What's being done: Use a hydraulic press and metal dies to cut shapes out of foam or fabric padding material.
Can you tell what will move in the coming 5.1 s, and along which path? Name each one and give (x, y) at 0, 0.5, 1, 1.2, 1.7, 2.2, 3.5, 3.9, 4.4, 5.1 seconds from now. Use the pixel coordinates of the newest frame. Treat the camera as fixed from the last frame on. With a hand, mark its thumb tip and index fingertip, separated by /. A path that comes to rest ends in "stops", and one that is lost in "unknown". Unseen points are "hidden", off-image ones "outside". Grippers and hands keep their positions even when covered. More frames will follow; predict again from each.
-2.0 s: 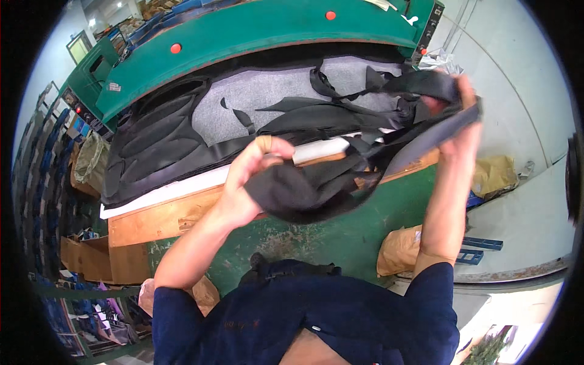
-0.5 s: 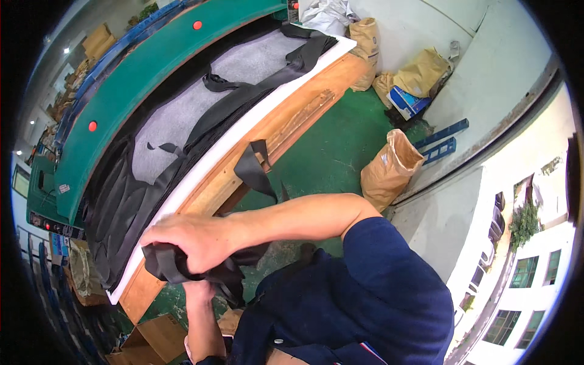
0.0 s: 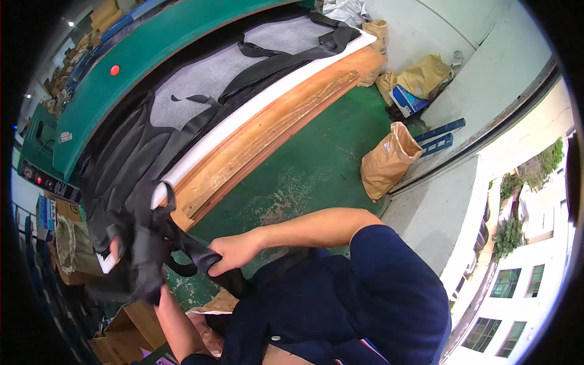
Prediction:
bundle of black fabric scraps: (151, 251) (176, 269) (155, 240) (131, 225) (72, 246) (51, 270) hidden hidden hidden hidden
wooden sliding press tray with white board and fabric: (255, 141) (255, 141) (255, 141) (255, 141) (255, 141) (255, 141) (224, 195) (215, 188) (210, 177) (224, 130)
left hand: (137, 244)/(132, 229) (196, 270)/(171, 257) (157, 253)/(125, 251) (124, 277)/(111, 252) (67, 263)/(55, 265) (94, 241)/(87, 235) (200, 195)/(197, 195) (191, 192)/(187, 190) (169, 178)/(165, 173) (135, 94)/(125, 72)
right hand: (214, 278)/(213, 273) (177, 248)/(170, 254) (146, 247)/(131, 246) (125, 234)/(105, 227) (102, 248)/(78, 228) (126, 244)/(111, 235) (294, 116)/(294, 119) (285, 114)/(285, 118) (290, 94)/(292, 98) (239, 13)/outside

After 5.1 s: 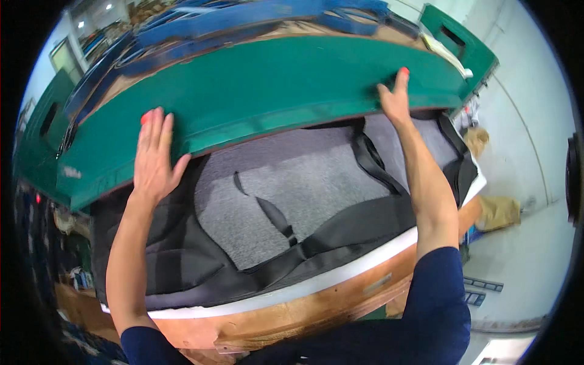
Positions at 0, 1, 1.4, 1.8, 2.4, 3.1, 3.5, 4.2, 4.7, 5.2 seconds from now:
wooden sliding press tray with white board and fabric: (306, 308) (383, 257) (369, 260) (339, 291) (269, 310) (255, 314) (251, 329) (204, 347) stops
small blue metal cutting die: (98, 202) (98, 202) (98, 202) (98, 202) (98, 202) (98, 202) (98, 202) (109, 196) stops
left hand: (182, 154)/(170, 113) (251, 312)/(246, 306) (258, 319)/(257, 317) (282, 313)/(277, 314) (271, 312)/(263, 309) (290, 324)/(279, 315) (279, 352)/(271, 344) (111, 208)/(110, 206) (114, 200)/(113, 199) (114, 200)/(113, 195)
right hand: (381, 84)/(405, 71) (422, 243)/(420, 237) (426, 242)/(423, 236) (419, 239)/(418, 237) (355, 281)/(357, 278) (369, 280)/(373, 278) (370, 305)/(370, 298) (137, 266)/(129, 250) (122, 239)/(119, 220) (122, 239)/(118, 220)

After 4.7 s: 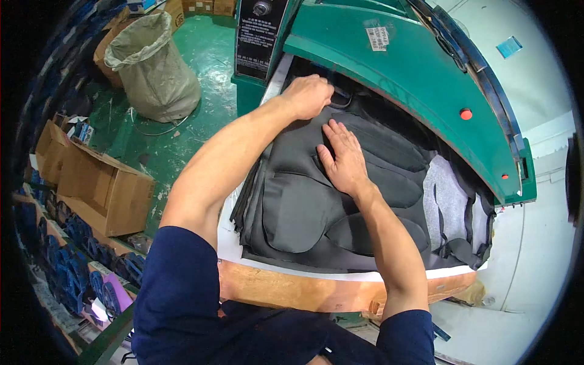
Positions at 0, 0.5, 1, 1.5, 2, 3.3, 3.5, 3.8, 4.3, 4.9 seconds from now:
small blue metal cutting die: (332, 92) (333, 91) (339, 86) (343, 97) (347, 102) (501, 158) (514, 156) (508, 158) (532, 185) (523, 177)
left hand: (330, 102)/(325, 99) (332, 103)/(330, 96) (324, 106)/(326, 104) (326, 124)/(328, 118) (302, 90)/(306, 68) (302, 97)/(313, 82) (315, 119)/(328, 99) (297, 162)/(312, 139) (324, 227)/(337, 205) (330, 255)/(332, 240)
right hand: (322, 149)/(328, 127) (323, 150)/(330, 127) (321, 151)/(329, 128) (335, 129)/(343, 116) (342, 135)/(349, 127) (472, 189)/(483, 181) (486, 181)/(497, 175) (480, 182)/(490, 177) (508, 186)/(514, 185) (513, 174)/(517, 171)

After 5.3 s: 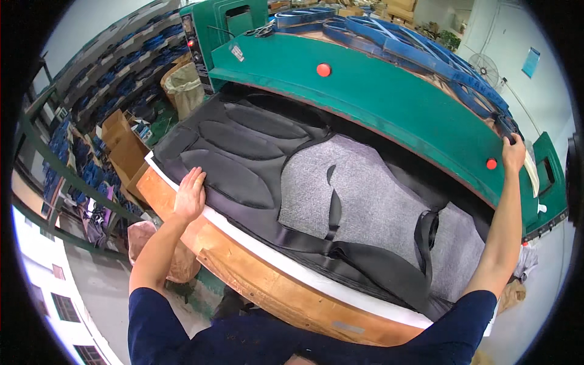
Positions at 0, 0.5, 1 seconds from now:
left hand: (200, 188)/(203, 173) (193, 186)/(196, 172) (265, 187)/(259, 169)
right hand: (507, 137)/(513, 133) (492, 255)/(508, 239) (506, 348)/(511, 343)

